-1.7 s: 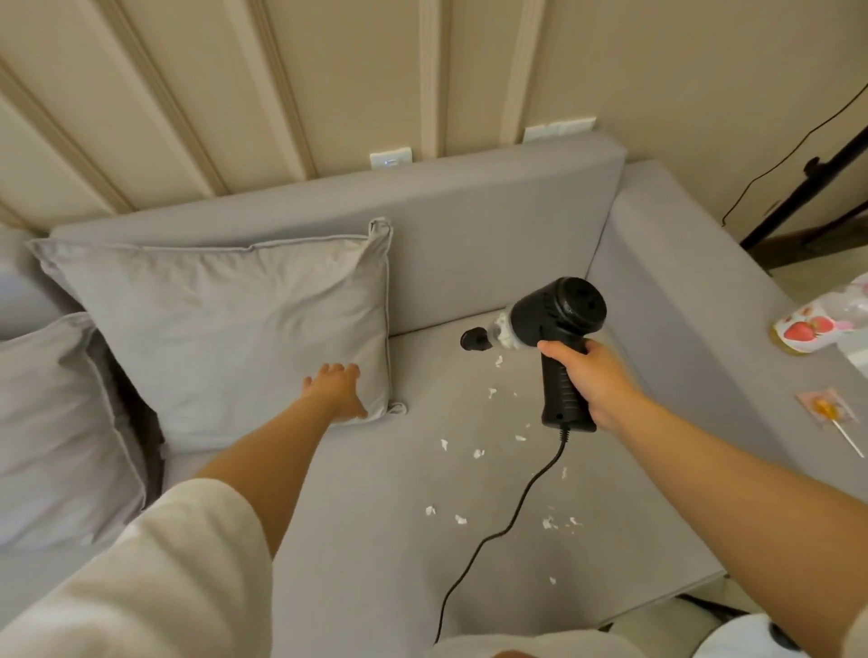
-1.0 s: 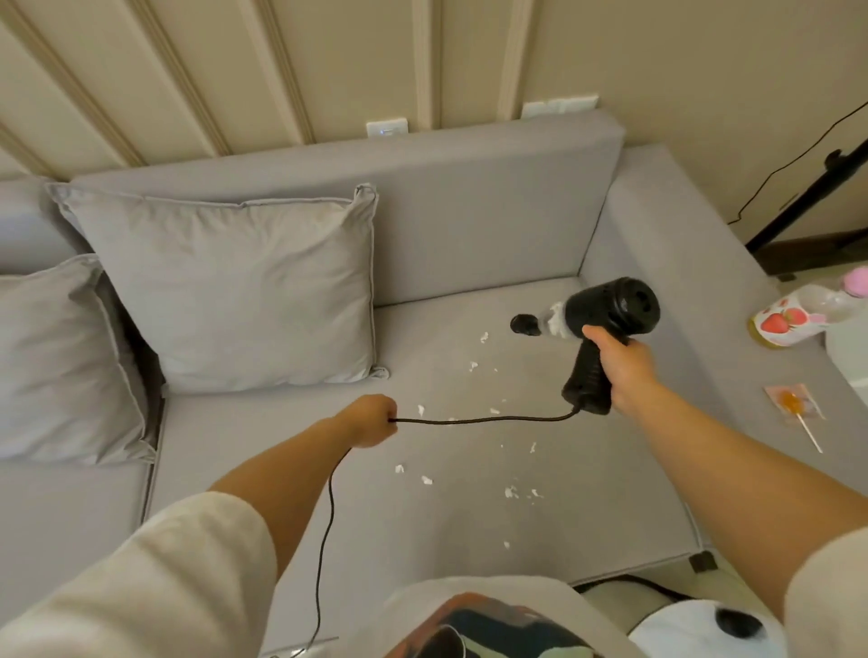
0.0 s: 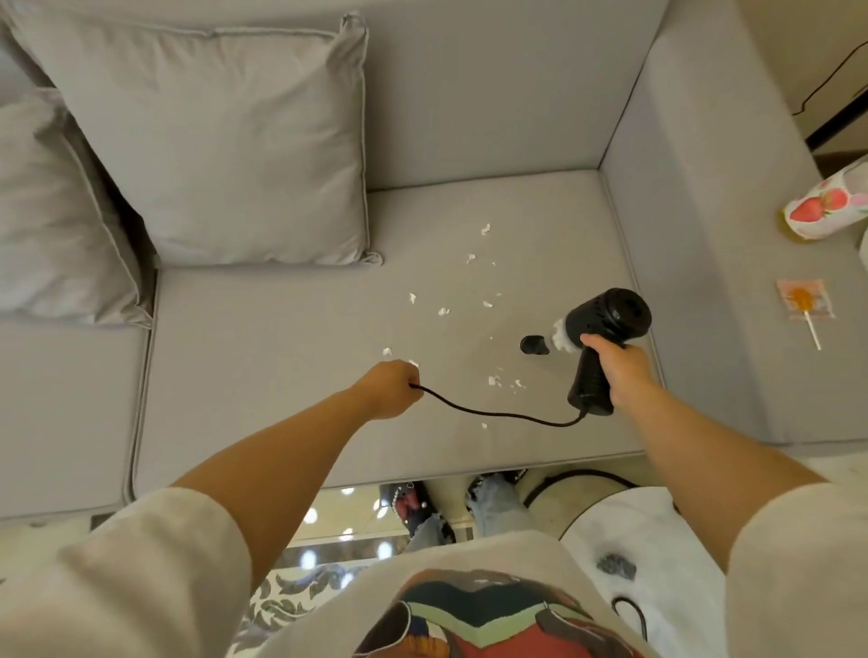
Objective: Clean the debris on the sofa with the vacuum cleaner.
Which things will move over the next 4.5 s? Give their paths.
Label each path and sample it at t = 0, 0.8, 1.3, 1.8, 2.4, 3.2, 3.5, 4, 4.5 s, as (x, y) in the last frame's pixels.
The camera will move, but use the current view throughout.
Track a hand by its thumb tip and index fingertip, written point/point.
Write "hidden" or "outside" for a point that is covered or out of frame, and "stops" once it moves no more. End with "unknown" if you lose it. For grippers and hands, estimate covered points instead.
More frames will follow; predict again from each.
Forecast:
black handheld vacuum cleaner: (601, 324) (581, 312) (548, 305) (595, 338) (580, 365) (555, 341) (554, 344) (550, 351) (552, 376)
black power cord: (484, 412) (479, 394) (458, 396) (486, 411) (472, 440) (448, 429) (453, 439) (455, 446) (452, 464)
left hand: (417, 386)/(412, 394) (417, 375)/(412, 383) (399, 379)/(395, 387) (425, 388)/(419, 395) (417, 404)/(409, 408) (391, 404)/(386, 409) (397, 408)/(390, 411) (398, 412)/(391, 415) (395, 418)/(389, 426)
right hand: (579, 337)/(589, 345) (562, 326)/(573, 332) (531, 318)/(541, 324) (573, 351)/(584, 360) (558, 379)/(570, 388) (534, 355)/(546, 364) (535, 360)/(545, 369) (533, 370)/(544, 377) (533, 390)/(545, 400)

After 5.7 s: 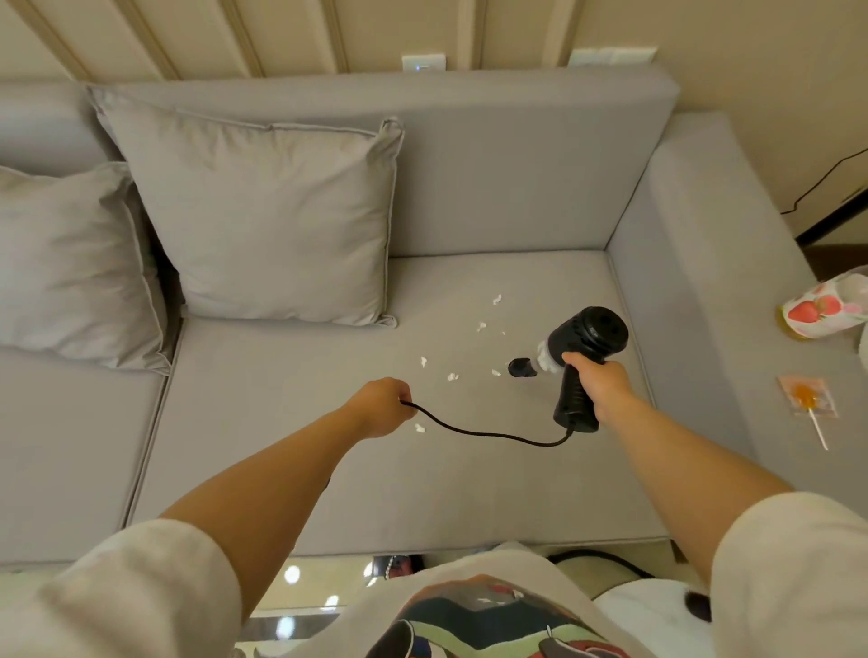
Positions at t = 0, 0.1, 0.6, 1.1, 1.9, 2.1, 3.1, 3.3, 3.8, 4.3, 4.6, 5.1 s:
black handheld vacuum cleaner: (582, 341) (594, 330) (595, 255) (560, 249) (543, 272) (542, 274) (548, 284) (540, 287) (554, 291) (564, 317) (560, 318) (540, 322)
black power cord: (475, 433) (491, 418) (527, 334) (504, 321) (500, 345) (501, 349) (506, 368) (498, 371) (498, 373) (500, 396) (489, 401) (472, 404)
left hand: (412, 403)/(407, 410) (430, 391)/(427, 399) (478, 319)/(476, 329) (458, 320)/(460, 328) (452, 337)/(455, 345) (451, 341)/(453, 349) (457, 358)/(457, 366) (448, 363)/(446, 369) (444, 369)/(442, 375) (443, 383)/(440, 389) (432, 388)/(428, 396) (414, 390)/(412, 395)
right hand: (561, 355)/(571, 364) (575, 341)/(584, 350) (579, 266)/(585, 275) (547, 261)/(553, 269) (532, 285)/(538, 295) (532, 288)/(537, 298) (538, 297)/(545, 307) (529, 303)/(537, 310) (540, 306)/(548, 315) (549, 332)/(558, 340) (544, 332)/(555, 340) (525, 337)/(536, 346)

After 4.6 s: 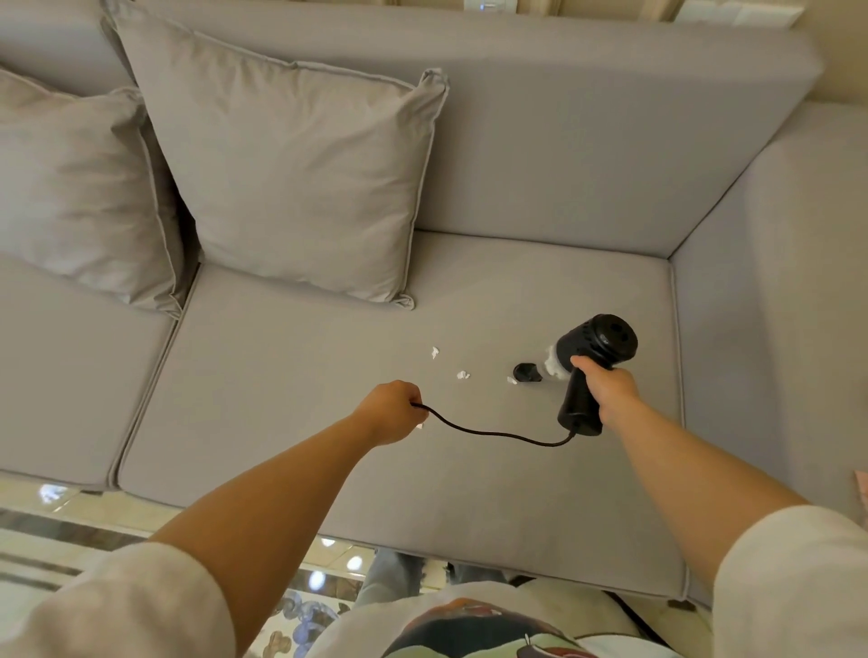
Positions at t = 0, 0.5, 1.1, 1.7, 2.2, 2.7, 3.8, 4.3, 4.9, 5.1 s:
black handheld vacuum cleaner: (591, 346) (566, 347) (512, 336) (501, 339) (493, 324) (464, 313) (429, 354) (429, 363) (436, 398) (436, 401)
black power cord: (484, 433) (462, 434) (410, 428) (394, 429) (386, 422) (359, 416) (349, 454) (336, 464) (338, 505) (336, 512)
left hand: (421, 406)/(417, 412) (401, 405)/(397, 410) (351, 402)/(350, 412) (335, 402)/(334, 410) (325, 400)/(325, 408) (299, 403)/(300, 412) (287, 418)/(289, 421) (275, 426)/(276, 432) (279, 466)/(273, 474) (274, 474)/(269, 482)
right hand: (568, 359)/(579, 369) (544, 361)/(555, 373) (490, 351)/(505, 362) (479, 355)/(495, 366) (473, 339)/(488, 351) (445, 328)/(464, 338) (412, 371)/(430, 381) (412, 381)/(428, 391) (419, 416)/(436, 425) (418, 421)/(435, 427)

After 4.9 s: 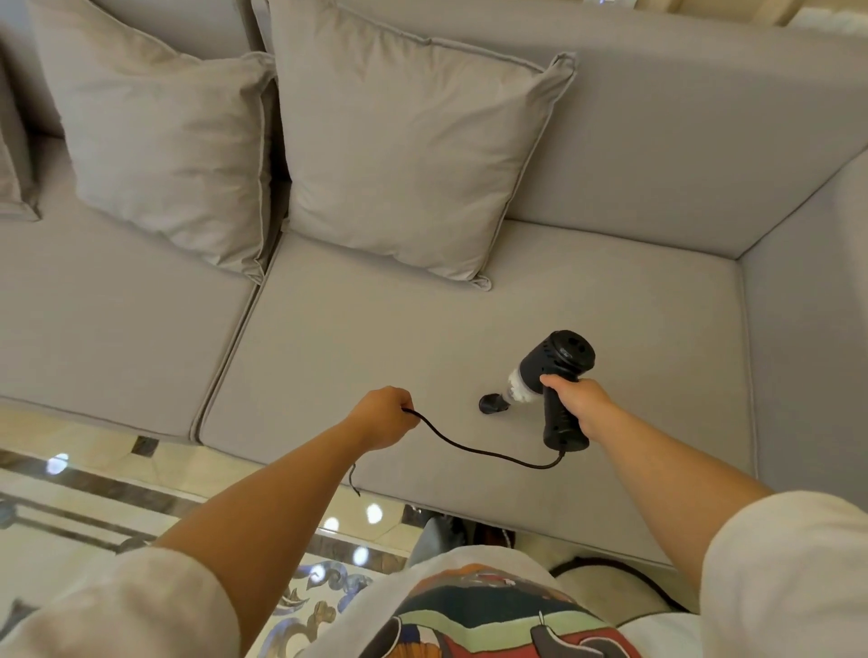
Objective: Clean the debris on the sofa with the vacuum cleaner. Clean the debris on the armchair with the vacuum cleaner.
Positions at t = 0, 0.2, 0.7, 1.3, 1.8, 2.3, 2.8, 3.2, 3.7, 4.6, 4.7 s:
black handheld vacuum cleaner: (553, 362) (554, 364) (577, 388) (572, 395) (317, 367) (96, 289) outside outside outside outside outside
black power cord: (475, 450) (474, 456) (499, 487) (477, 510) (187, 534) (16, 470) outside outside outside outside outside
left hand: (416, 411)/(411, 418) (414, 418)/(409, 424) (433, 448)/(426, 448) (399, 468)/(398, 464) (82, 523)/(97, 522) outside outside outside outside outside outside
right hand: (538, 378)/(549, 389) (539, 382)/(549, 391) (561, 407)/(574, 416) (549, 414)/(564, 423) (292, 400)/(318, 404) (79, 323)/(119, 323) outside outside outside outside outside

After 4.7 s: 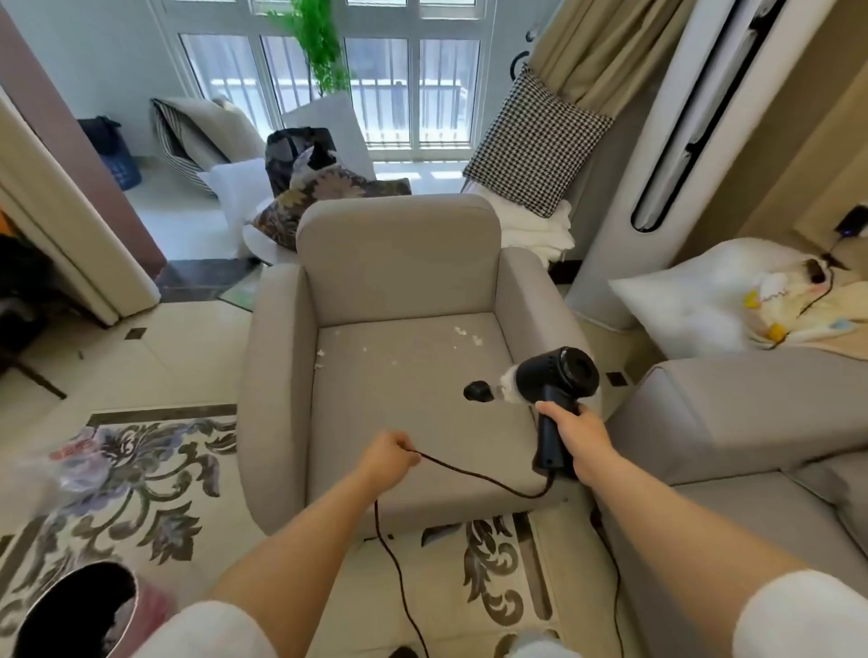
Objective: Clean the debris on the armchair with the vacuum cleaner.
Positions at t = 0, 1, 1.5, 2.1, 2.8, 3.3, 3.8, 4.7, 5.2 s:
black handheld vacuum cleaner: (551, 380) (483, 283) (445, 294) (506, 296) (499, 294) (498, 297) (506, 294) (478, 270) (476, 275)
black power cord: (472, 473) (450, 327) (422, 328) (476, 319) (480, 318) (480, 319) (481, 318) (453, 304) (451, 306)
left hand: (419, 455)/(415, 460) (408, 317)/(406, 315) (388, 318)/(388, 315) (444, 308)/(439, 308) (448, 306)/(447, 306) (448, 308)/(448, 308) (447, 308)/(447, 308) (423, 302)/(424, 303) (421, 305)/(421, 307)
right hand: (535, 400)/(549, 403) (475, 299)/(491, 305) (445, 314)/(459, 309) (501, 309)/(515, 311) (498, 306)/(510, 308) (496, 309)/(509, 310) (503, 305)/(516, 309) (474, 279)/(485, 285) (472, 284)/(485, 290)

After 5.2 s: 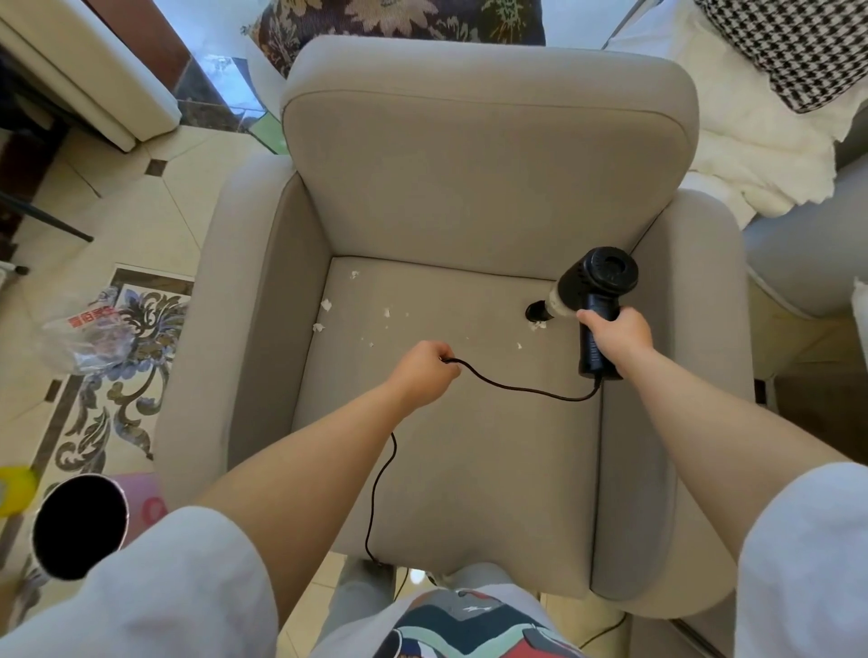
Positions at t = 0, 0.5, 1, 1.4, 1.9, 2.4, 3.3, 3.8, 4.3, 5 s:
black handheld vacuum cleaner: (594, 285) (600, 298) (616, 306) (592, 321) (566, 324) (482, 318) (420, 333) (361, 358) (366, 339) (373, 270)
black power cord: (513, 388) (513, 400) (513, 408) (515, 428) (487, 435) (419, 437) (350, 451) (321, 475) (309, 457) (299, 383)
left hand: (456, 366)/(453, 374) (452, 371)/(451, 377) (449, 379)/(449, 389) (454, 390)/(452, 395) (423, 399)/(420, 406) (360, 406)/(356, 413) (294, 417)/(298, 424) (267, 428)/(259, 439) (254, 416)/(250, 425) (242, 358)/(239, 369)
right hand: (578, 310)/(601, 316) (582, 322)/(606, 329) (596, 330)/(617, 340) (576, 349)/(602, 351) (551, 352)/(575, 355) (473, 348)/(493, 346) (409, 363)/(431, 361) (357, 390)/(376, 386) (357, 369)/(380, 366) (360, 295)/(383, 298)

